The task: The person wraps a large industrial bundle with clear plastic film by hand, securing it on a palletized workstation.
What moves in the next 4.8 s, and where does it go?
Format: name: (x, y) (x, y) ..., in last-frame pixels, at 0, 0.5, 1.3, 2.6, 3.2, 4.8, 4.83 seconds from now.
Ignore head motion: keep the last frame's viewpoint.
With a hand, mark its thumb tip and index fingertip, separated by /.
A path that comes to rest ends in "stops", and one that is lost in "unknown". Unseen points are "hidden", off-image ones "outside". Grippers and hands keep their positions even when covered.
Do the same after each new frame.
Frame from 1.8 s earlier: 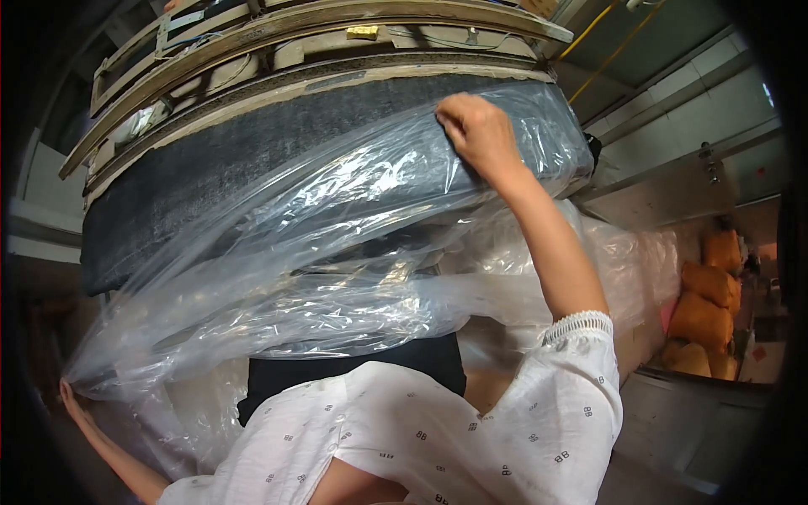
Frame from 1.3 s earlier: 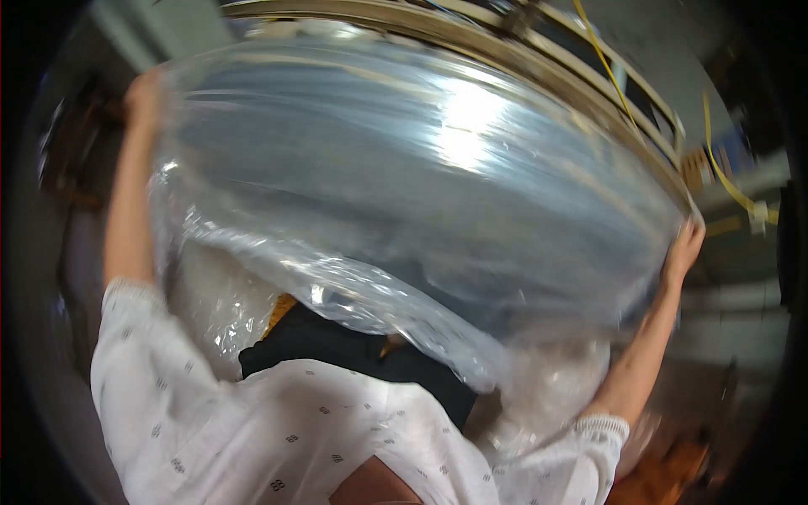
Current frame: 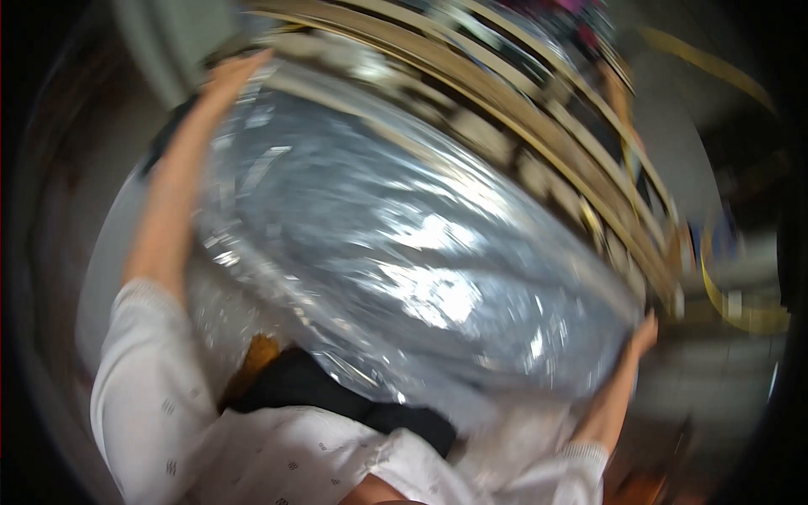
clear plastic film sheet: (417, 252) (458, 309) (497, 370) (452, 292) (458, 299) (306, 260) (309, 260)
right hand: (652, 314)/(649, 316) (598, 343)/(614, 333) (606, 329)/(611, 320) (627, 282)/(632, 290) (618, 294)/(614, 299) (574, 280)/(590, 254) (574, 276)/(590, 253)

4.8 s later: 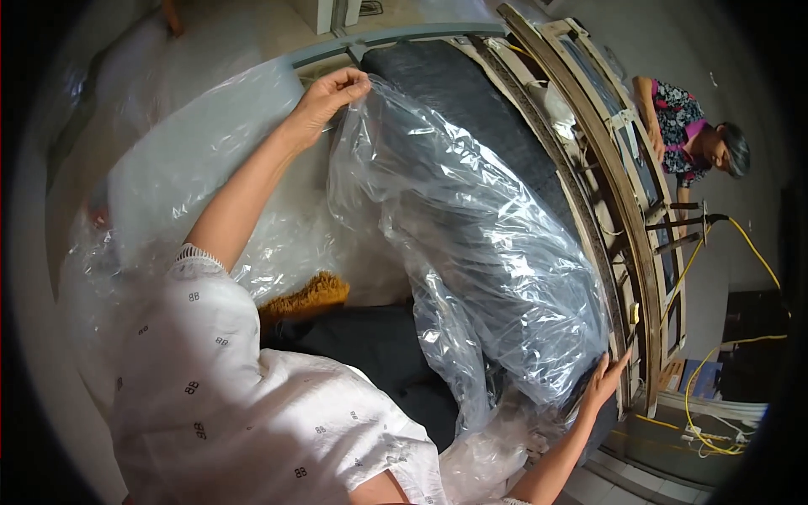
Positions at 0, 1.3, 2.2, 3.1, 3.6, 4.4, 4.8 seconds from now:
clear plastic film sheet: (473, 246) (526, 283) (532, 290) (591, 385) (602, 411) (468, 370) (484, 437)
left hand: (369, 86)/(372, 86) (525, 94)/(511, 91) (437, 132)/(432, 117) (440, 420)/(471, 421) (575, 386)/(595, 383) outside (430, 13)/(427, 7)
right hand: (606, 358)/(623, 348) (618, 399)/(619, 401) (480, 383)/(500, 357) (590, 392)/(585, 361) (562, 407)/(581, 395) (475, 462)/(487, 464) outside

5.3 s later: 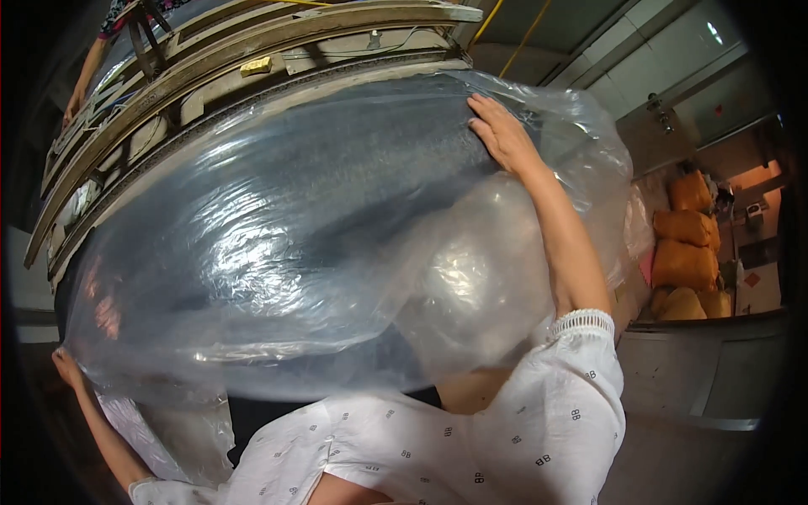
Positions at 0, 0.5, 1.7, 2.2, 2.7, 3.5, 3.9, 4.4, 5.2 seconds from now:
clear plastic film sheet: (341, 240) (241, 308) (145, 363) (150, 327) (194, 322) (267, 262) (272, 268) (282, 276) (244, 255)
left hand: (59, 347)/(56, 347) (55, 296)/(53, 294) (47, 309)/(48, 312) (48, 311)/(48, 316) (58, 283)/(67, 285) (61, 341)/(58, 339) (51, 373)/(49, 369) (73, 429)/(70, 423) (52, 269)/(54, 266)
right hand: (476, 115)/(475, 101) (519, 92)/(518, 92) (231, 392)/(237, 392) (429, 89)/(395, 103) (653, 65)/(640, 40) (397, 81)/(404, 74) (379, 93)/(388, 93) (355, 93)/(361, 88) (435, 52)/(439, 55)

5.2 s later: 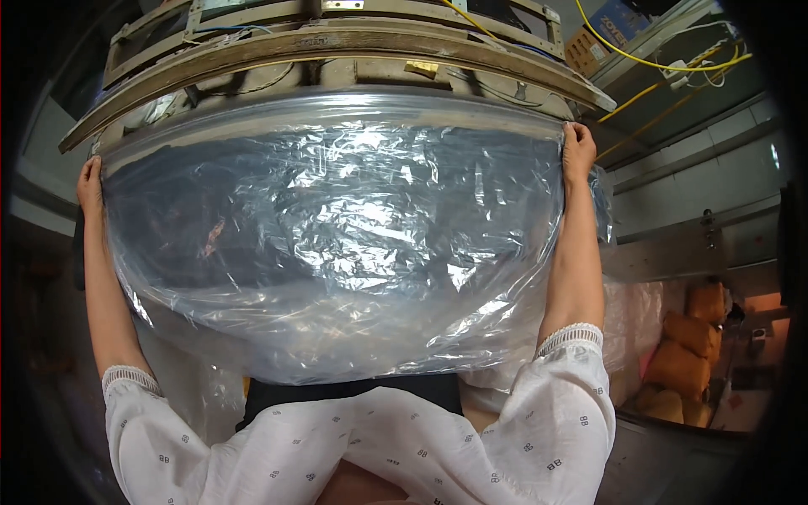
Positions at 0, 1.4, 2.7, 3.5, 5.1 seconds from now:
clear plastic film sheet: (341, 240) (389, 268) (428, 271) (255, 281) (418, 273)
left hand: (96, 158)/(98, 156) (161, 124)/(160, 93) (71, 259)/(74, 272) (101, 187)/(105, 185) (82, 225)/(81, 216)
right hand: (569, 124)/(569, 126) (569, 201)/(566, 214) (577, 183)/(579, 172) (263, 164)/(260, 152) (608, 262)/(633, 230)

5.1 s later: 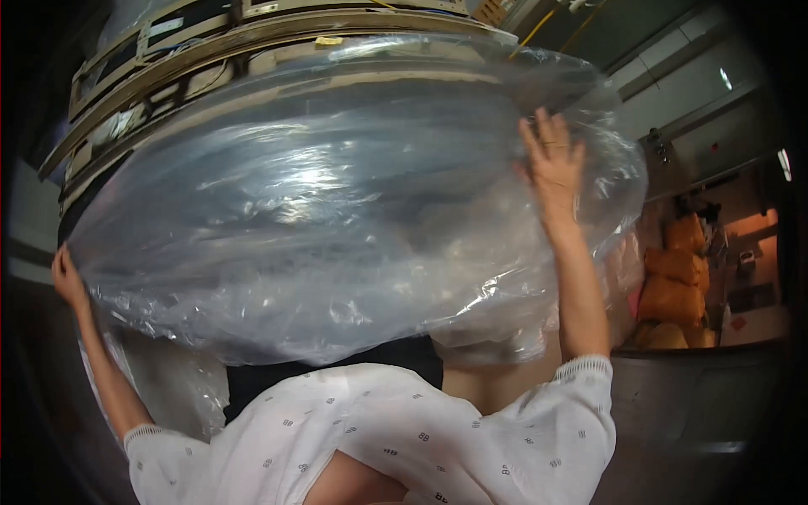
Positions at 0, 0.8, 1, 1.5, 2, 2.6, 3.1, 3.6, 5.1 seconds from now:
clear plastic film sheet: (347, 208) (297, 230) (302, 241) (283, 212) (294, 210) (297, 204) (288, 211) (339, 225) (289, 238)
left hand: (65, 250)/(64, 244) (54, 274)/(52, 270) (43, 318)/(40, 311) (39, 259)/(39, 253) (68, 197)/(69, 196) (54, 215)/(59, 215) (31, 232)/(32, 230) (405, 124)/(401, 105) (92, 219)/(92, 222)
right hand: (536, 168)/(548, 129) (461, 103)/(467, 105) (455, 102)/(463, 101) (516, 46)/(513, 46) (474, 68)/(477, 68) (483, 60)/(492, 68) (461, 84)/(464, 96) (455, 167)/(471, 161) (523, 106)/(527, 112)

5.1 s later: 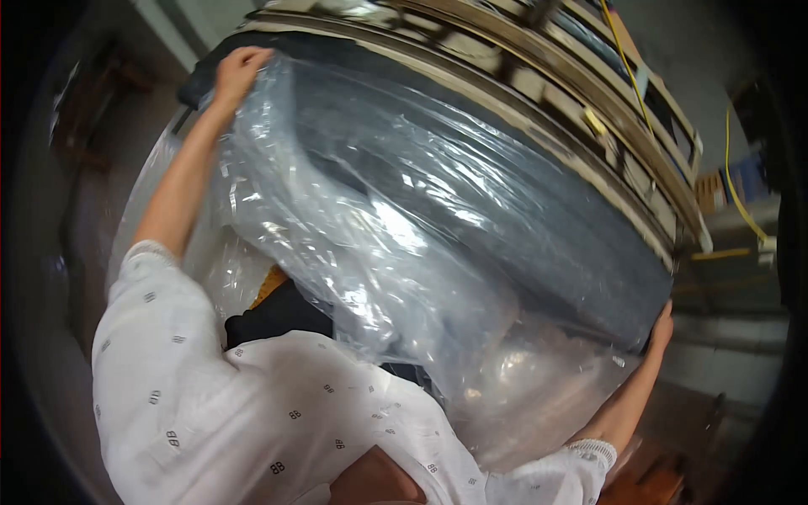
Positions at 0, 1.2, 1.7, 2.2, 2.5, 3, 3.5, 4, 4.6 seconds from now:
clear plastic film sheet: (423, 240) (381, 245) (461, 257) (426, 253) (436, 252) (448, 272) (458, 245) (438, 219) (441, 212)
left hand: (255, 58)/(252, 60) (270, 38)/(272, 39) (233, 53)/(234, 51) (217, 65)/(218, 62) (169, 69)/(173, 61) (120, 116)/(126, 106) (161, 57)/(167, 52) (255, 15)/(256, 15) (234, 19)/(238, 22)
right hand: (661, 285)/(658, 290) (528, 449)/(498, 412) (584, 367)/(578, 366) (641, 307)/(647, 295) (587, 274)/(609, 262) (621, 265)/(629, 263) (683, 238)/(682, 237) (650, 217)/(650, 219) (663, 222)/(662, 232)

